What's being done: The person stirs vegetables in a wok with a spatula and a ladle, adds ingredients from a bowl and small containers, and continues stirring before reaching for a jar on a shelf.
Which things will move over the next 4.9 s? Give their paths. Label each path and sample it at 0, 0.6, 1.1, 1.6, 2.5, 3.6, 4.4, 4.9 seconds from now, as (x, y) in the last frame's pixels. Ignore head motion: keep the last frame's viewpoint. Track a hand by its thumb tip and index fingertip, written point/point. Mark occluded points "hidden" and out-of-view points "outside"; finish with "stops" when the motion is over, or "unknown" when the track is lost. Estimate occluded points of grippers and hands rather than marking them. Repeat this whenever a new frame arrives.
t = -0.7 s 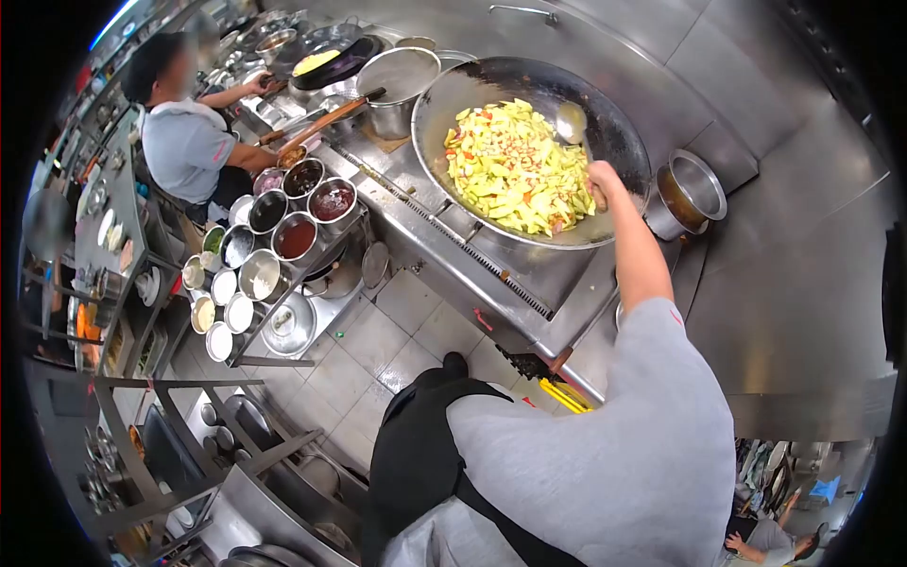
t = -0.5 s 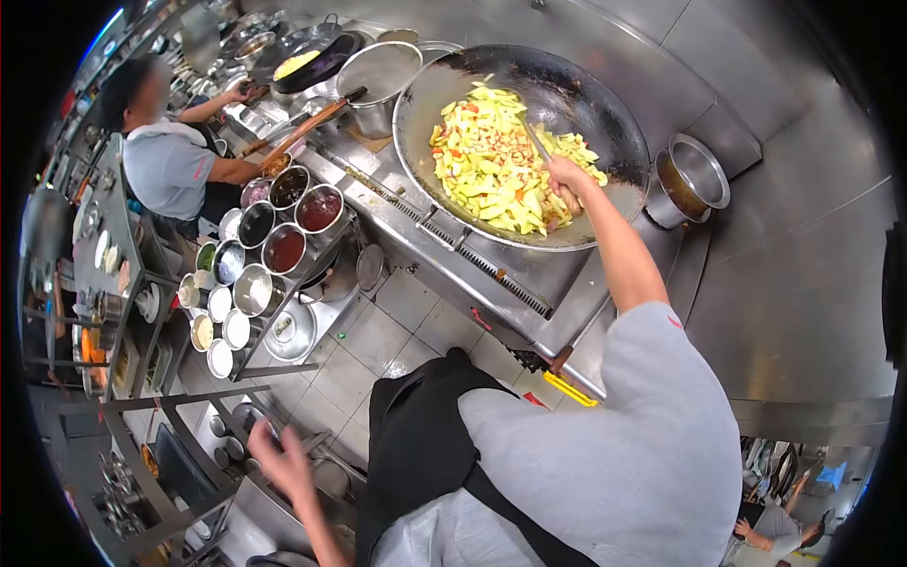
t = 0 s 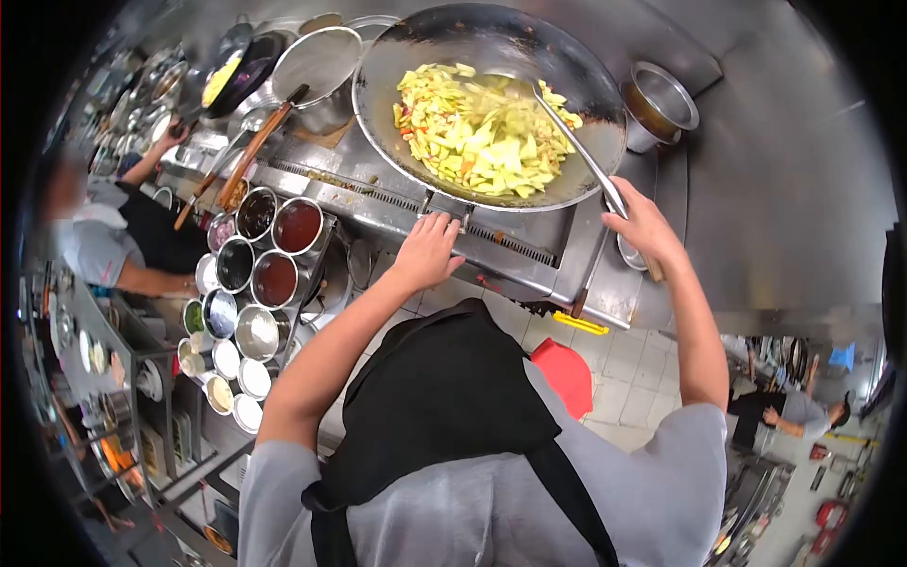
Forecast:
long-handled metal ladle: (578, 147) (539, 158) (544, 144) (529, 114) (545, 198) (557, 171) hidden hidden
large wok of vegetables: (489, 108) (484, 107) (489, 106) (491, 107) (465, 117) stops
left hand: (462, 254)/(457, 222) (471, 235)/(451, 233) (471, 227)/(451, 233) (471, 221)/(453, 230) (465, 228)/(447, 225) (456, 347)/(450, 337) (440, 443)/(439, 441) (432, 488)/(435, 470)
right hand: (611, 211)/(610, 180) (562, 207)/(565, 203) (546, 191)/(549, 185) (533, 144)/(532, 144) (540, 255)/(543, 257) (578, 219)/(580, 208) (467, 296)/(467, 300) (443, 304)/(445, 305)

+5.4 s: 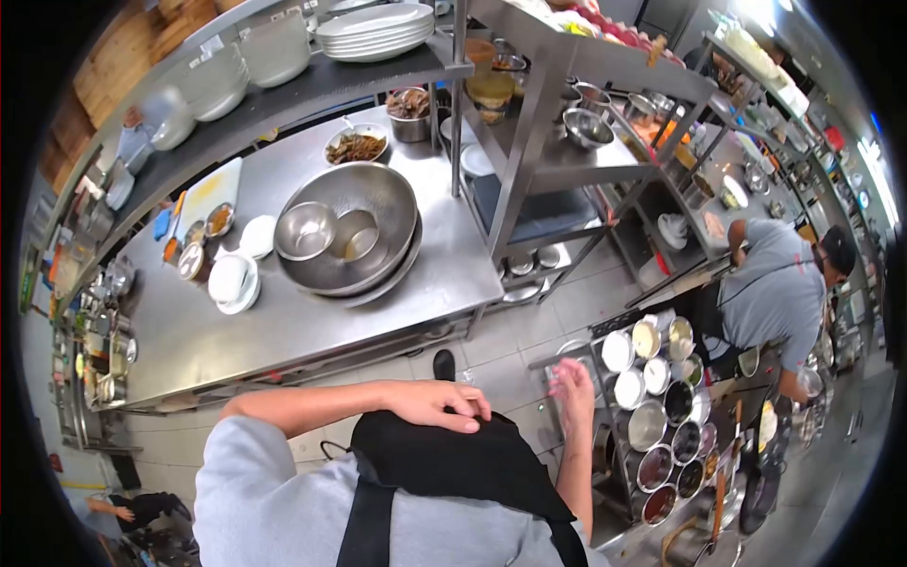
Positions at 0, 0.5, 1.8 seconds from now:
left hand: (473, 434)/(454, 431) (526, 176)/(509, 138) (537, 169)/(510, 138)
right hand: (563, 371)/(564, 362) (517, 103)/(528, 91) (549, 67)/(540, 64)

